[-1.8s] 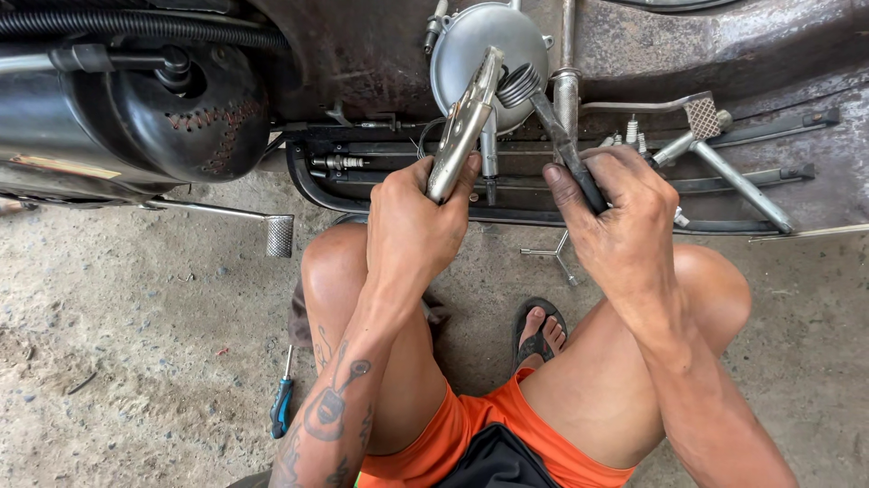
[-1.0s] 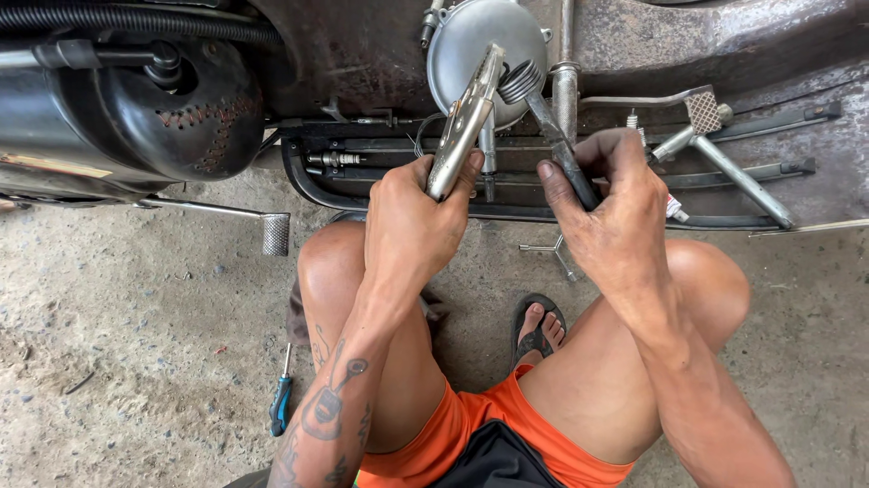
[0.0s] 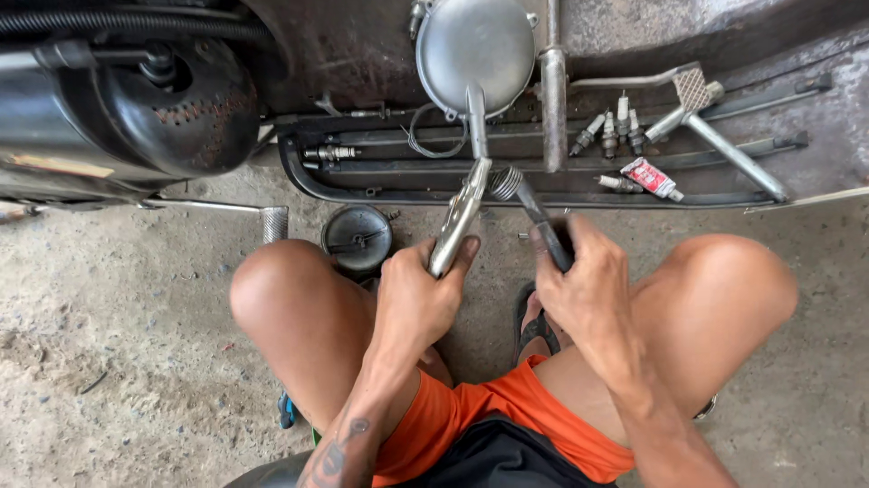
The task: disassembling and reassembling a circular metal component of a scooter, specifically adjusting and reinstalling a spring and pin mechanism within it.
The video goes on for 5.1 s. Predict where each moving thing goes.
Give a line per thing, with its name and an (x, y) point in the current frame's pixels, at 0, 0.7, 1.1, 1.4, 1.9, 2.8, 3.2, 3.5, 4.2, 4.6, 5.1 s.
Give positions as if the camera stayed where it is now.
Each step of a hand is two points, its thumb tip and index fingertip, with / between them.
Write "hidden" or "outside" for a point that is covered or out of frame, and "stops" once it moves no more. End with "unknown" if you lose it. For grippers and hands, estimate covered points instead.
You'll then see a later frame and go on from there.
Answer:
silver locking pliers: (460, 218) (526, 284) (432, 240) (427, 261) (384, 250) (394, 252) (421, 246) (456, 274) (354, 338) (359, 317) (370, 303)
black-handled pliers: (545, 230) (452, 451) (526, 298) (520, 291) (511, 276) (554, 189) (546, 196) stops
metal coil spring: (506, 184) (413, 420) (522, 242) (490, 245) (448, 250) (455, 260) (473, 267) (501, 295) (508, 158) (490, 148) (481, 163)
blue-handled screwdriver: (287, 408) (287, 408) (287, 408) (287, 408) (287, 408) (287, 408) (287, 408) (287, 408) (276, 414) (300, 366) (300, 366)
left hand: (477, 247)/(449, 287) (507, 303)/(505, 307) (461, 261)/(442, 303) (479, 276)/(474, 228) (459, 269)/(457, 245) (463, 274)/(460, 252) (485, 284)/(476, 283) (512, 311)/(484, 320) (361, 346)/(345, 349) (349, 335)/(341, 334) (485, 186)/(458, 143)
right hand: (535, 233)/(547, 242) (464, 471)/(472, 475) (489, 318)/(497, 341) (503, 292)/(522, 321) (494, 297)/(503, 279) (535, 206)/(565, 181) (515, 269)/(507, 219) (515, 316)/(499, 288) (521, 162)/(515, 156) (509, 150)/(494, 153) (516, 155)/(482, 160)

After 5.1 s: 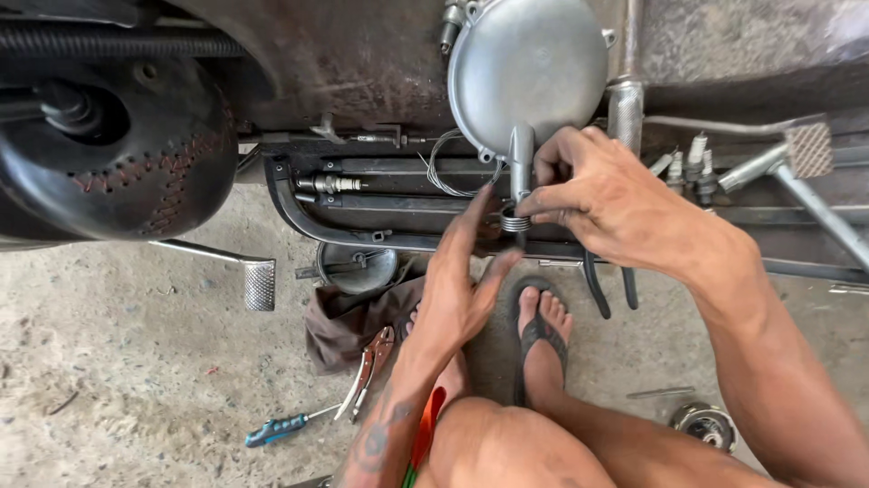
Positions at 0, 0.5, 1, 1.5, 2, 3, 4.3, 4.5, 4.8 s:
metal coil spring: (515, 220) (527, 230) (527, 232) (535, 217) (529, 220) (581, 195) hidden hidden hidden
round aluminium clutch cover: (527, 76) (543, 75) (541, 80) (537, 76) (535, 82) (532, 71) outside outside outside
left hand: (517, 257)/(489, 193) (517, 239)/(510, 189) (508, 238)/(515, 181) (510, 218)/(533, 191) (509, 217)/(530, 191) (519, 146)/(523, 152) (694, 229)/(752, 214) (711, 213)/(744, 208) (723, 264)/(756, 205)
right hand: (563, 215)/(517, 219) (530, 248)/(537, 220) (526, 244)/(537, 228) (546, 224)/(547, 219) (523, 237)/(541, 206) (599, 206)/(589, 198) (508, 295)/(523, 270) (508, 340)/(524, 316) (546, 295)/(558, 278)

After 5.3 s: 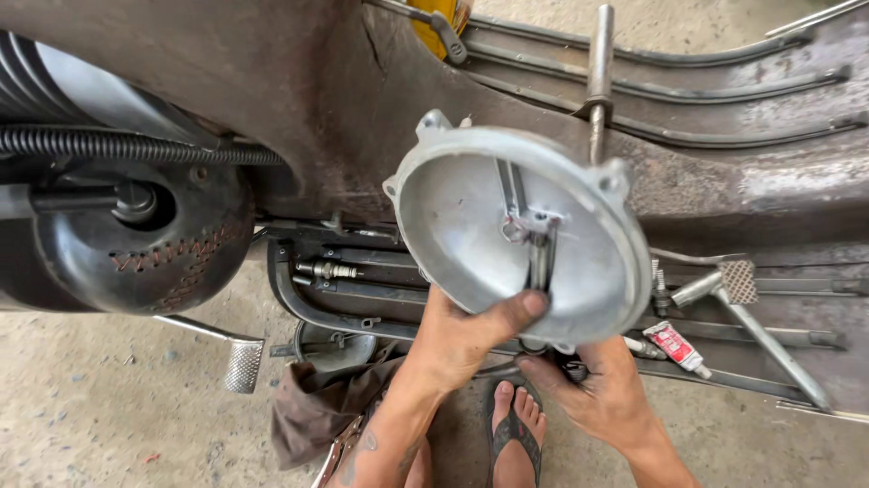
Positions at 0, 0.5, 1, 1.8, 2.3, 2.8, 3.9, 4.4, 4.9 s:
metal coil spring: (570, 363) (528, 362) (511, 346) (511, 350) (541, 380) (531, 388) (565, 358) (525, 371) (523, 356)
round aluminium clutch cover: (519, 233) (494, 209) (436, 202) (403, 201) (407, 227) (395, 213) (468, 201) stops
left hand: (544, 309)/(524, 227) (510, 282)/(500, 253) (489, 262)/(456, 231) (460, 269)/(468, 253) (458, 318)/(509, 282) (525, 314)/(508, 333) (503, 289)/(485, 307) (504, 282)/(486, 302) (501, 281)/(486, 308)
right hand: (525, 360)/(537, 317) (484, 361)/(505, 373) (480, 339)/(478, 352) (486, 335)/(492, 332) (510, 358)/(527, 348) (492, 384)/(498, 369) (564, 378)/(556, 375) (547, 389)/(525, 375) (536, 376)/(516, 377)

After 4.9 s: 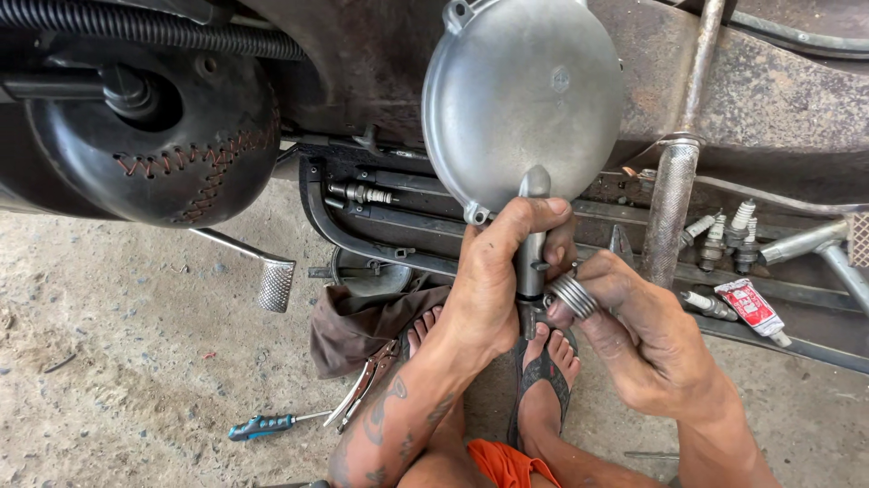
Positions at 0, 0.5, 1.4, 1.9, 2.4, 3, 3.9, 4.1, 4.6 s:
metal coil spring: (573, 296) (570, 310) (550, 313) (547, 310) (556, 322) (561, 346) hidden hidden hidden
round aluminium clutch cover: (523, 106) (523, 105) (526, 110) (523, 111) (530, 117) (544, 116) (523, 139) (544, 109) (551, 145)
left hand: (558, 206)/(535, 237) (550, 173)/(551, 214) (531, 169)/(545, 231) (518, 174)/(543, 244) (526, 185)/(551, 233) (538, 214)/(558, 275) (522, 280)/(359, 187) (544, 253)/(415, 174) (562, 278)/(563, 290)
right hand: (586, 319)/(561, 318) (594, 341)/(575, 325) (570, 335)/(554, 323) (556, 333)/(544, 315) (542, 340)/(554, 312) (557, 370)/(570, 343) (513, 296)/(558, 235) (510, 300)/(510, 276) (535, 312)/(516, 324)

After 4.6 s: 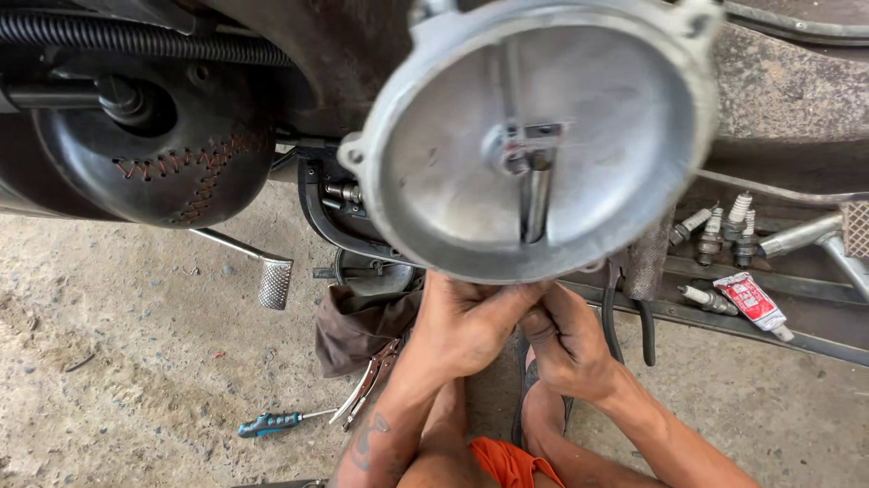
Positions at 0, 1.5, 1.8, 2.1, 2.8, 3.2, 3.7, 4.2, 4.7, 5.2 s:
round aluminium clutch cover: (535, 141) (327, 167) (414, 160) (487, 190) (525, 207) (527, 210) (531, 211) (528, 208) (529, 207) (523, 204)
small metal plunger pin: hidden (462, 351) (490, 361) (590, 313) (516, 212) (508, 213) (514, 214) (513, 211) (516, 209) (509, 205)
left hand: (546, 271)/(546, 283) (423, 276)/(436, 316) (471, 280)/(464, 318) (515, 291)/(521, 280) (526, 306)/(532, 306) (525, 308)/(533, 302) (528, 310)/(537, 286) (528, 306)/(539, 290) (529, 302)/(545, 297) (529, 300)/(540, 297)
right hand: (525, 307)/(507, 319) (462, 362)/(452, 356) (494, 368)/(480, 359) (596, 318)/(573, 279) (526, 224)/(540, 209) (521, 215)/(533, 211) (535, 216)/(552, 215) (525, 216)/(543, 203) (525, 215)/(545, 205) (529, 212)/(532, 209)

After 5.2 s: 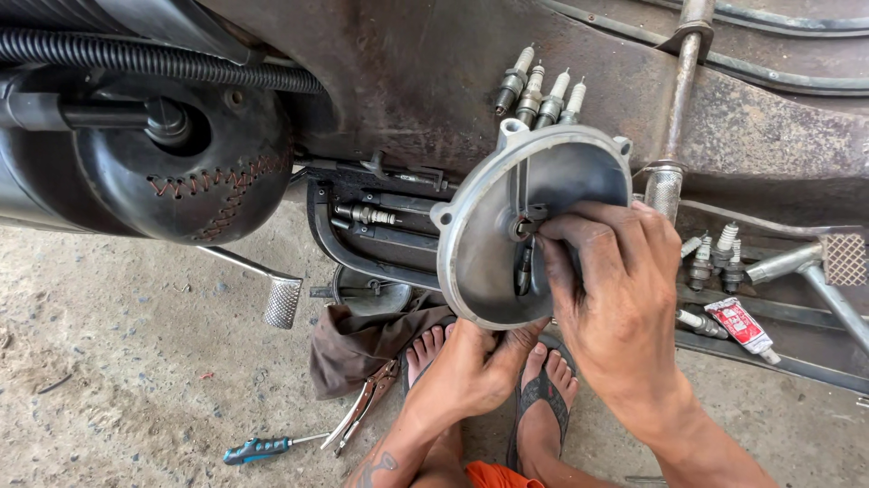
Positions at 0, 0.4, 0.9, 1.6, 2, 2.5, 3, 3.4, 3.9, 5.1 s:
small metal plunger pin: (528, 228) (527, 232) (520, 220) (535, 234) (533, 231) (545, 251) (530, 251) (522, 258) (552, 290) (545, 265)
left hand: (542, 318)/(551, 316) (545, 322)/(550, 322) (545, 321)/(534, 335) (547, 330)/(538, 356) (547, 327)/(534, 352) (548, 325)/(536, 356) (547, 327)/(547, 337) (546, 330)/(547, 331) (547, 330)/(558, 314) (545, 325)/(554, 318)
right hand: (548, 235)/(550, 232) (549, 241)/(549, 226) (547, 238)/(566, 214) (554, 229)/(575, 235) (545, 236)/(570, 242) (552, 268)/(565, 250) (542, 263)/(554, 235) (533, 270)/(551, 249) (565, 272)/(567, 252) (597, 291)/(553, 271)

